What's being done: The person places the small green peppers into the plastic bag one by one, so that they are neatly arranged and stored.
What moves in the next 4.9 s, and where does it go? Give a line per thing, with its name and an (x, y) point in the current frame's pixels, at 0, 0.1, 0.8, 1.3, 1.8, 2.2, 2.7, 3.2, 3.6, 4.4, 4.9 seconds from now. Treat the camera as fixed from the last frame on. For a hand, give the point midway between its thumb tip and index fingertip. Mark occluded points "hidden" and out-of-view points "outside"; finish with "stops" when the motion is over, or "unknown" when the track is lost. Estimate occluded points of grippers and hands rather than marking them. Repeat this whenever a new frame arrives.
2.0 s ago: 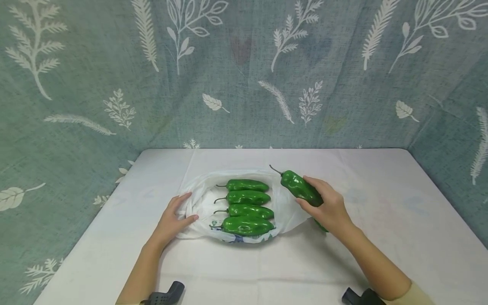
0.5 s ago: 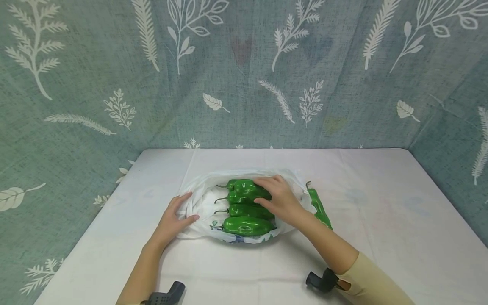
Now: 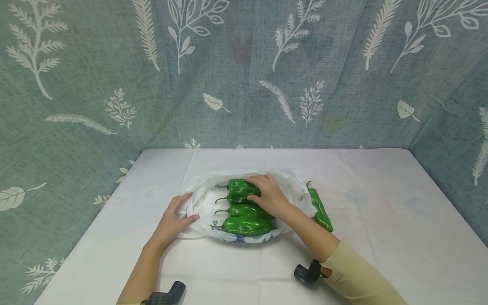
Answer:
right hand: (237, 188) (237, 188) (238, 187) (238, 187) (246, 186) (252, 184) (266, 180) (280, 176) (293, 176) (306, 182) (306, 186)

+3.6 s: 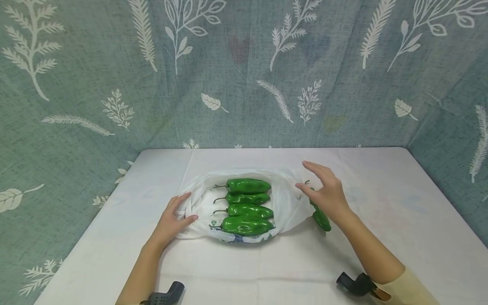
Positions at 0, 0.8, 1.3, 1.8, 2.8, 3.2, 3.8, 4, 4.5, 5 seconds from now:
small green pepper: (319, 214) (319, 214) (319, 214) (319, 214) (328, 202) (329, 197) (329, 190) (330, 189) (329, 183) (327, 181)
right hand: (291, 175) (304, 181) (304, 185) (304, 188) (309, 190) (311, 188) (313, 181) (313, 181) (313, 177) (310, 176)

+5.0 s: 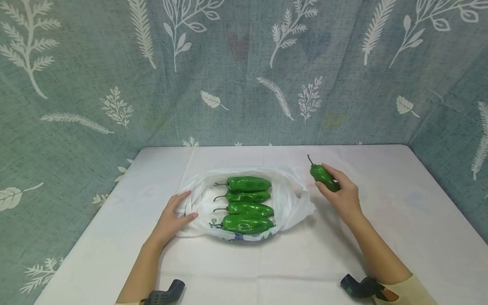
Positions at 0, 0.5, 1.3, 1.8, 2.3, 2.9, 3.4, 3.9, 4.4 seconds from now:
small green pepper: (328, 180) (320, 181) (283, 183) (256, 196) (249, 197) stops
right hand: (311, 174) (301, 176) (265, 181) (239, 194) (230, 197) stops

